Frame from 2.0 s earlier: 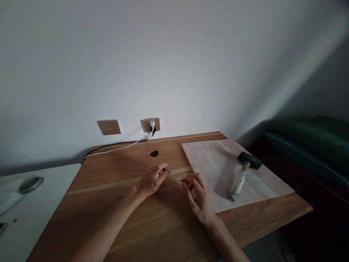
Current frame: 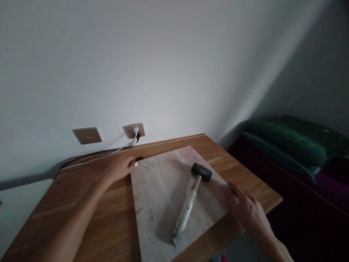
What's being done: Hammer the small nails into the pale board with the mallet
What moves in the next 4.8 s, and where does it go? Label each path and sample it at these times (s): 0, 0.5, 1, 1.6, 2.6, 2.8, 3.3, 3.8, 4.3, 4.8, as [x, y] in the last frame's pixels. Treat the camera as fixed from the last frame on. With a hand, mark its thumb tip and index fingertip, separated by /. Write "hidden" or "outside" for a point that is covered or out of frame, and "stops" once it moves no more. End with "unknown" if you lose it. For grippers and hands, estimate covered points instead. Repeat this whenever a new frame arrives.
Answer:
pale square wooden board: [173, 195] [148, 203] stops
black-headed mallet with pale handle: [191, 198] [159, 207] stops
left hand: [135, 163]/[135, 163] [109, 168]/[112, 168] [116, 176]/[120, 175] [116, 176]/[120, 176] [116, 175]/[119, 176] [116, 175]/[119, 176] [116, 175]/[118, 177] [118, 173]/[119, 175] [128, 181]/[128, 182] [124, 172]/[128, 172]
right hand: [227, 191]/[226, 186] [202, 184]/[201, 182] [165, 149]/[164, 150] [165, 156]/[165, 151] [164, 156]/[166, 152] [164, 156]/[165, 152] [165, 156]/[162, 151] [152, 171]/[149, 164] [159, 160]/[157, 155] [158, 160]/[157, 155]

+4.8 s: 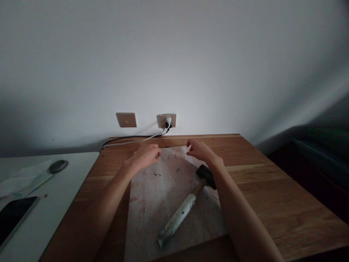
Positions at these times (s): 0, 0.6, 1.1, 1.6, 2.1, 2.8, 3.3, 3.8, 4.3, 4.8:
left hand: [156, 158]/[159, 159] [156, 157]/[156, 157] [157, 157]/[156, 157] [156, 156]/[157, 157] [168, 167]/[165, 170] [161, 156]/[164, 156] [159, 156]/[163, 157] [161, 155]/[162, 156] [162, 154]/[161, 156] [166, 164]/[162, 169]
right hand: [187, 152]/[186, 147] [191, 151]/[185, 146] [180, 159]/[178, 152] [183, 153]/[181, 148] [183, 153]/[181, 148] [185, 154]/[178, 149] [181, 159]/[173, 153] [175, 162]/[171, 153] [176, 153]/[175, 152] [176, 153]/[173, 156]

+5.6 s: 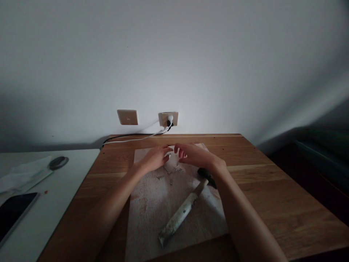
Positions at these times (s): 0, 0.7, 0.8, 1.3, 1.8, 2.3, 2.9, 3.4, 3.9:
pale square wooden board: [178, 192] [178, 192] [178, 192] [178, 192] [178, 192] [170, 196] [115, 205] [120, 199] [117, 196]
black-headed mallet with pale handle: [192, 198] [192, 198] [192, 198] [192, 198] [192, 198] [184, 202] [112, 214] [115, 211] [113, 211]
left hand: [167, 156]/[174, 154] [169, 154]/[172, 156] [169, 153]/[171, 154] [168, 154]/[167, 152] [139, 186]/[139, 176] [127, 202]/[128, 194] [58, 201]/[62, 195] [63, 200]/[64, 192] [65, 200]/[64, 192]
right hand: [182, 160]/[174, 155] [180, 154]/[175, 146] [180, 154]/[175, 146] [186, 149]/[182, 140] [234, 190]/[231, 181] [225, 198]/[221, 188] [182, 208]/[177, 193] [188, 198]/[185, 190] [187, 197]/[185, 191]

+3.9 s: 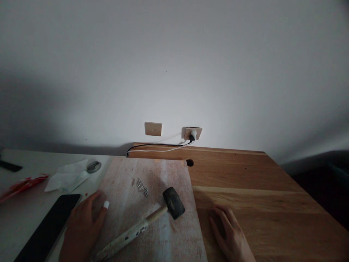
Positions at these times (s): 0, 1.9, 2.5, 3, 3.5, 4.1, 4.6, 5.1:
pale square wooden board: [146, 206] [218, 196] stops
black-headed mallet with pale handle: [146, 222] [237, 215] [237, 215] [237, 215] [237, 215] [254, 214] [263, 203] [257, 199]
small metal nail: hidden hidden hidden hidden hidden [218, 178] [229, 165] [224, 162]
left hand: [105, 204]/[101, 195] [126, 239]/[120, 227] unknown
right hand: [214, 219]/[211, 210] [266, 205]/[261, 201] [264, 205]/[261, 203] [277, 213]/[274, 207] [241, 202]/[233, 208] [254, 210]/[240, 209] [251, 190]/[244, 181] [251, 191]/[243, 184]

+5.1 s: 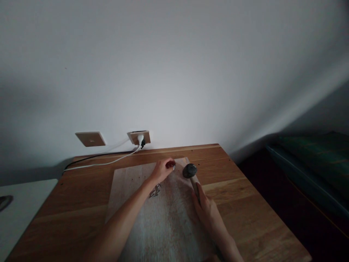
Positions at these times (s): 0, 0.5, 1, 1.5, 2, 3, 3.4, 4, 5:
black-headed mallet with pale handle: [199, 200] [200, 195] [201, 188] [200, 189] [200, 189] [198, 188] [198, 190] [201, 195] [202, 194]
small metal nail: hidden hidden hidden hidden hidden hidden hidden [166, 182] [171, 165]
left hand: [172, 169]/[175, 166] [174, 165]/[177, 163] [177, 167]/[180, 165] [177, 168]/[181, 167] [175, 168]/[180, 166] [175, 168]/[180, 160] [176, 170]/[180, 161] [162, 182]/[163, 181] [168, 167]/[172, 167]
right hand: [195, 193]/[192, 185] [194, 189]/[193, 189] [195, 182]/[193, 181] [195, 183]/[193, 179] [194, 184]/[193, 183] [192, 184]/[190, 182] [192, 186]/[191, 180] [196, 190]/[195, 185] [197, 189]/[195, 184]

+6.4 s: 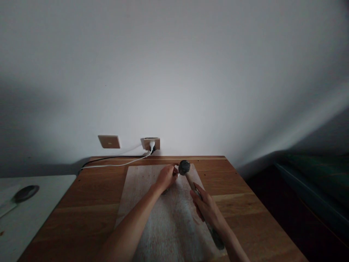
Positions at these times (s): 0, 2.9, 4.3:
left hand: [175, 175]/[180, 168] [169, 175]/[175, 169] [165, 187]/[171, 188]

